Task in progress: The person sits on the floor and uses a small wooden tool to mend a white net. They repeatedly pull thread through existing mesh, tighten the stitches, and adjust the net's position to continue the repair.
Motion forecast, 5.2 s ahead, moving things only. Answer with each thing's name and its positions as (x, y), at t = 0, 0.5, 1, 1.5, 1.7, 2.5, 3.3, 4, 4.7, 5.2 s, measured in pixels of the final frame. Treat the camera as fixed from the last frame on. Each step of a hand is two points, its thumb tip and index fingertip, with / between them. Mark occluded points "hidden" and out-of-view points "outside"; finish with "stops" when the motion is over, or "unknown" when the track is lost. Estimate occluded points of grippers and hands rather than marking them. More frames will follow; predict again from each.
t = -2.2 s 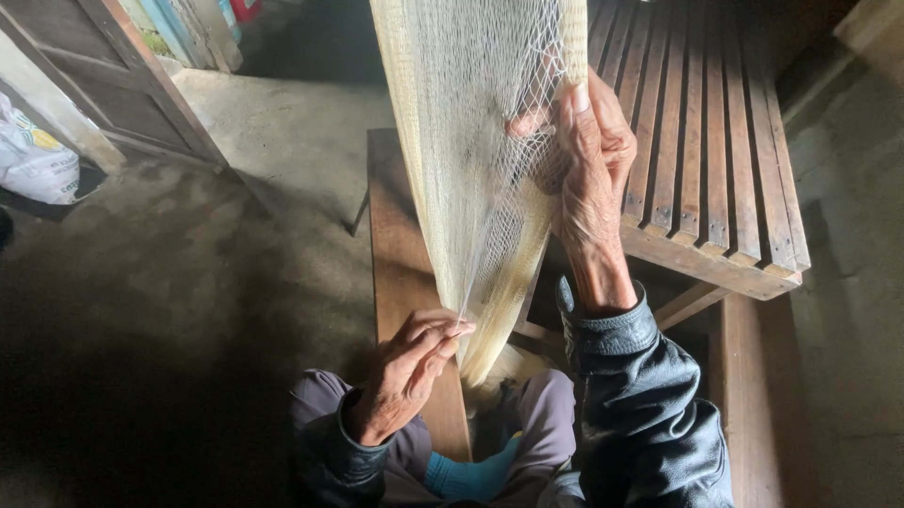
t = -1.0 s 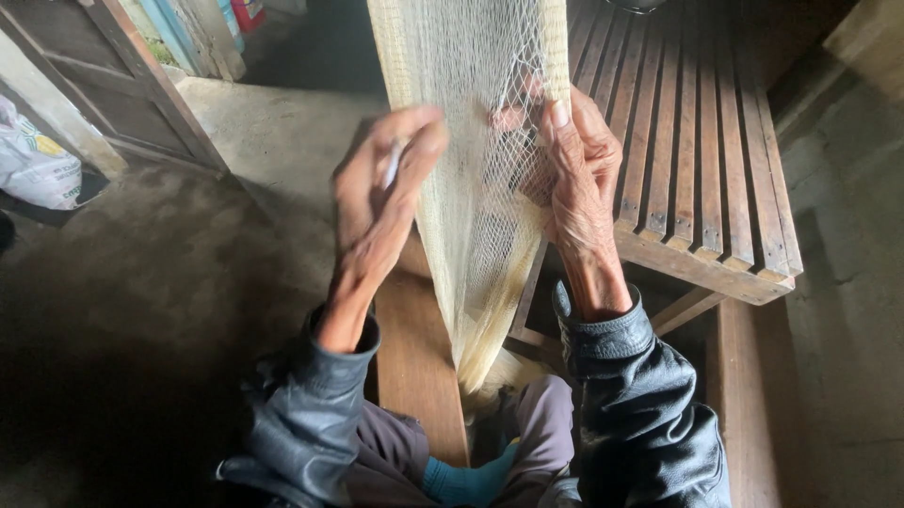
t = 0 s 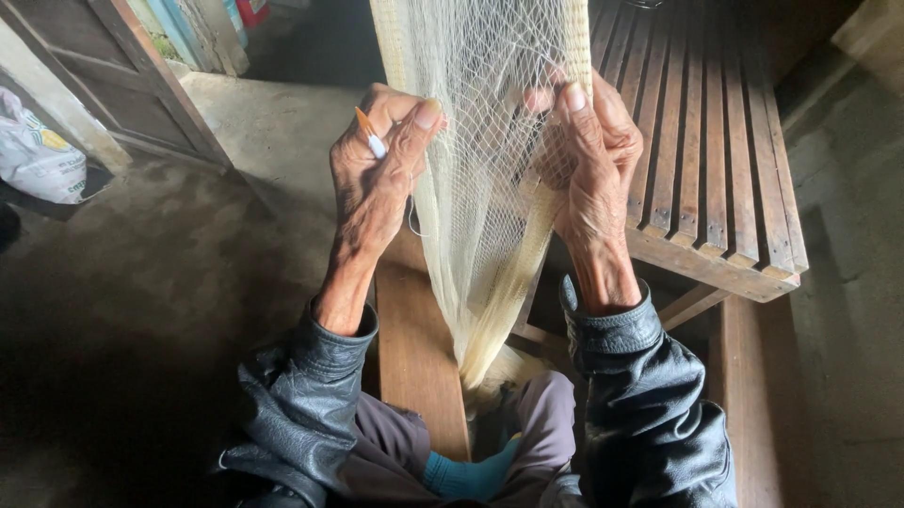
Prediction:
small wooden netting needle with white thread: (373, 138) (376, 139) (388, 133) (393, 134) (395, 131) (506, 68) (518, 31) (511, 51) (499, 94) (508, 89)
left hand: (431, 113)/(432, 132) (435, 117)/(438, 139) (447, 113)/(451, 133) (463, 111)/(465, 126) (463, 110)/(464, 123) (481, 71)/(493, 61) (461, 16)/(501, 28) (474, 40)/(493, 40) (484, 119)/(493, 85) (491, 116)/(498, 81)
right hand: (574, 94)/(559, 67) (555, 93)/(540, 65) (561, 88)/(575, 82) (577, 80)/(590, 80) (563, 57)/(565, 49) (578, 73)/(561, 41) (567, 97)/(547, 56) (564, 99)/(547, 57) (563, 102)/(550, 68) (555, 104)/(546, 74)

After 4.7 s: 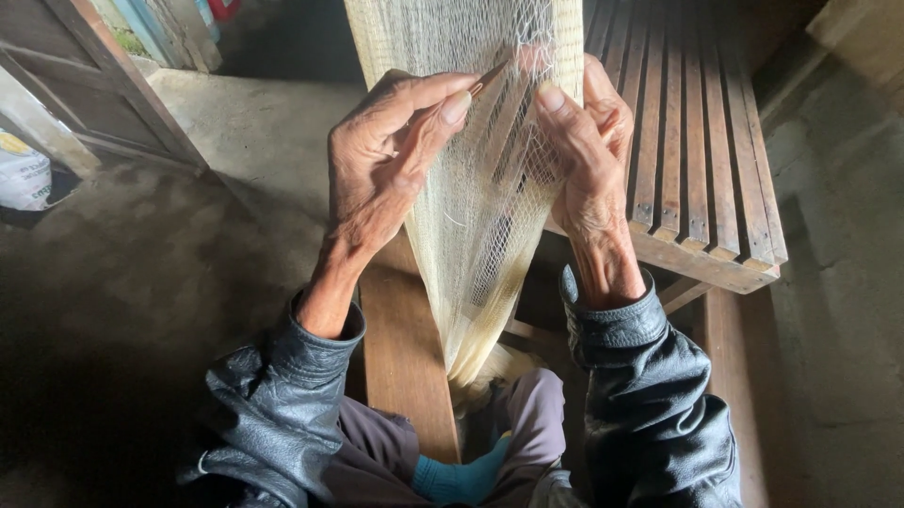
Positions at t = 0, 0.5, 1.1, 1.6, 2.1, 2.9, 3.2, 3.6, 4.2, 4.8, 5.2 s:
white mesh net: (477, 162) (473, 160) (472, 161) (472, 162) (477, 163) (471, 162) (469, 163) (468, 173) (474, 177) (460, 248) (443, 158)
small wooden netting needle with white thread: (479, 86) (487, 81) (491, 75) (490, 75) (491, 76) (498, 70) (498, 76) (491, 43) (512, 40) (569, 58) (521, 179)
left hand: (464, 112)/(472, 77) (471, 108)/(477, 72) (473, 98)/(485, 73) (473, 101)/(483, 72) (467, 115)/(481, 77) (486, 104)/(487, 76) (486, 107)/(479, 81) (491, 79)/(474, 48) (501, 74)/(504, 36) (524, 119)/(504, 57) (658, 259)/(649, 271)
right hand: (544, 93)/(530, 58) (535, 96)/(526, 64) (532, 95)/(520, 64) (527, 100)/(518, 58) (535, 100)/(518, 64) (530, 101)/(516, 65) (523, 100)/(513, 65) (498, 111)/(496, 60) (503, 110)/(499, 58) (491, 131)/(508, 50) (489, 110)/(493, 63)

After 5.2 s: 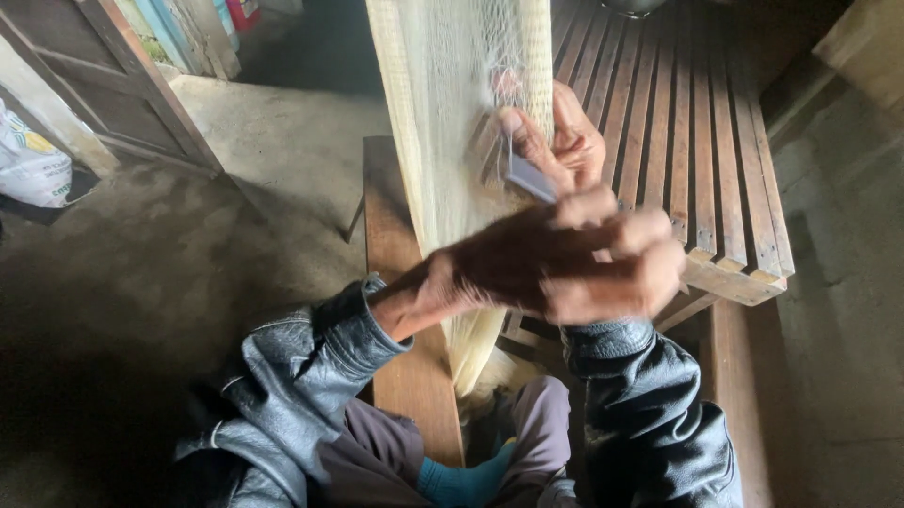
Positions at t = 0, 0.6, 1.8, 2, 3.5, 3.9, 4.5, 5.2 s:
small wooden netting needle with white thread: (537, 183) hidden (529, 438) (534, 445) hidden hidden (461, 116) (465, 98)
left hand: (667, 261)/(658, 272) (407, 448)/(469, 371) (521, 438)/(535, 433) (522, 446)/(544, 441) unknown
right hand: (509, 118)/(513, 75) (529, 110)/(521, 79) (547, 89)/(541, 72) (544, 88)/(534, 65) (520, 91)/(510, 80) (519, 93)/(508, 86) (508, 87)/(497, 76) (506, 94)/(495, 84)

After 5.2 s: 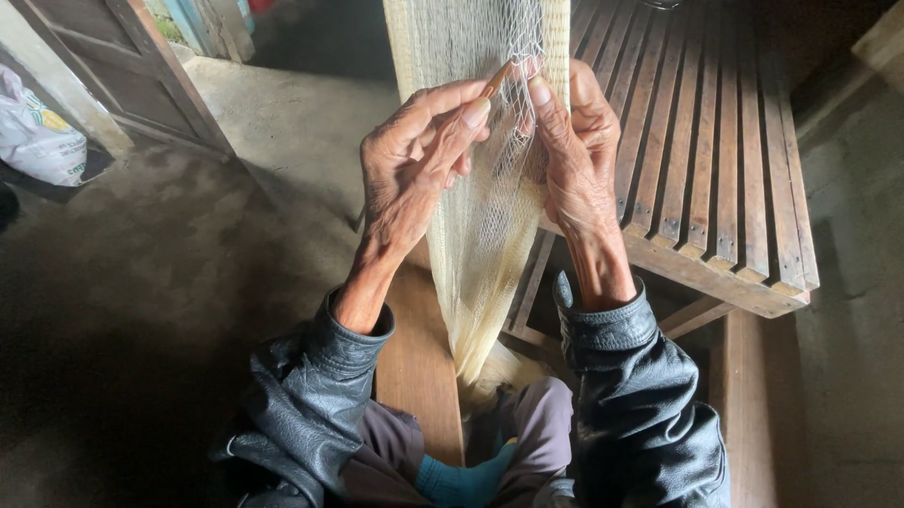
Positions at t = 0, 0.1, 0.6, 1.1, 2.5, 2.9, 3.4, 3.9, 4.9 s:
white mesh net: (484, 169) (485, 169) (488, 170) (487, 171) (499, 191) (498, 210) (479, 171) (483, 168) (495, 163)
small wooden netting needle with white thread: (490, 89) (487, 93) (497, 90) (499, 91) (534, 50) hidden hidden hidden (225, 224)
left hand: (480, 124)/(483, 91) (479, 126)/(482, 96) (485, 122)/(489, 91) (490, 123)/(495, 91) (523, 77)/(532, 34) (517, 87)/(519, 29) (316, 279)/(314, 229) (352, 300)/(377, 280) (238, 240)/(254, 245)
right hand: (534, 86)/(522, 75) (536, 87)/(523, 77) (535, 88)/(526, 74) (539, 91)/(527, 71) (528, 101)/(524, 72) (522, 102)/(533, 58) (529, 97)/(527, 71) (536, 94)/(533, 72) (565, 65)/(562, 67)

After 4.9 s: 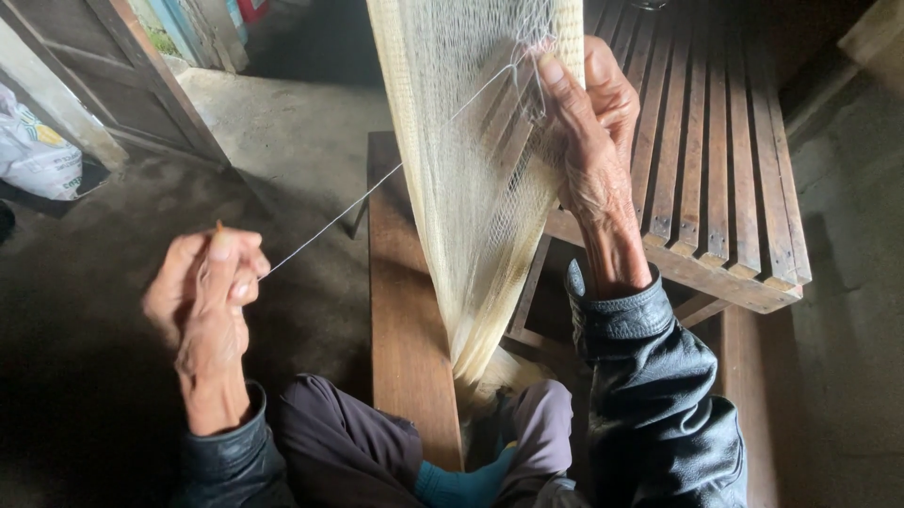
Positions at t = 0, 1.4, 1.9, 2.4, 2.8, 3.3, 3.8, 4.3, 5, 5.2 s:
white mesh net: (480, 162) (484, 165) (476, 162) (496, 184) (496, 204) (487, 186) (487, 182) (488, 188) (473, 146) (481, 166)
small wooden netting needle with white thread: (219, 230) (391, 179) (369, 198) (446, 169) (452, 166) (438, 177) (422, 188) (428, 192) (419, 205) (402, 204)
left hand: (232, 246)/(249, 250) (453, 160)/(457, 144) (418, 177)/(417, 143) (503, 136)/(499, 113) (486, 146)/(492, 105) (486, 144)/(486, 121) (485, 144)/(486, 143) (489, 149)/(491, 143) (473, 195)/(486, 167) (457, 192)/(459, 164)
right hand: (543, 65)/(541, 67) (543, 58)/(527, 41) (527, 71)/(514, 75) (524, 75)/(510, 80) (520, 84)/(510, 75) (525, 78)/(504, 89) (524, 79)/(506, 85) (515, 72)/(511, 101) stops

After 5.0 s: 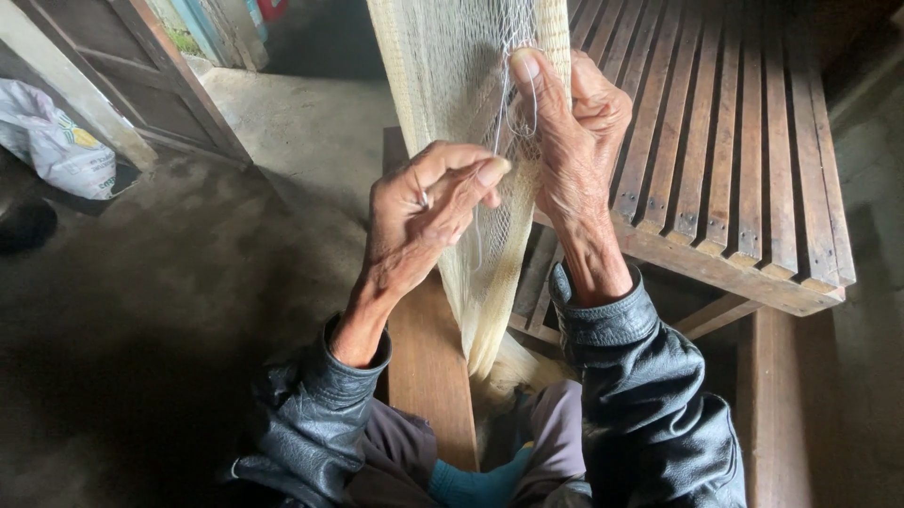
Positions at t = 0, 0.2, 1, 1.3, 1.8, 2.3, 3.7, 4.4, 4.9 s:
white mesh net: (477, 138) (486, 159) (478, 158) (475, 157) (483, 160) (490, 172) (479, 178) (486, 184) (492, 197)
small wooden netting needle with white thread: (424, 200) (406, 200) (294, 182) (237, 98) (136, 79) (399, 190) (402, 151) (426, 164) (432, 178)
left hand: (479, 190)/(493, 160) (461, 187)/(464, 157) (404, 155)/(392, 98) (361, 94)/(388, 20) (257, 51)/outside (467, 133)/(472, 108) (454, 123)/(474, 99) (478, 110)/(479, 98) (487, 138)/(492, 123)
right hand: (521, 61)/(513, 85) (520, 57)/(513, 87) (522, 62)/(516, 89) (520, 64)/(511, 84) (525, 62)/(517, 74) (517, 62)/(514, 84) (507, 74)/(501, 82) (507, 73)/(511, 110) (510, 72)/(510, 98)

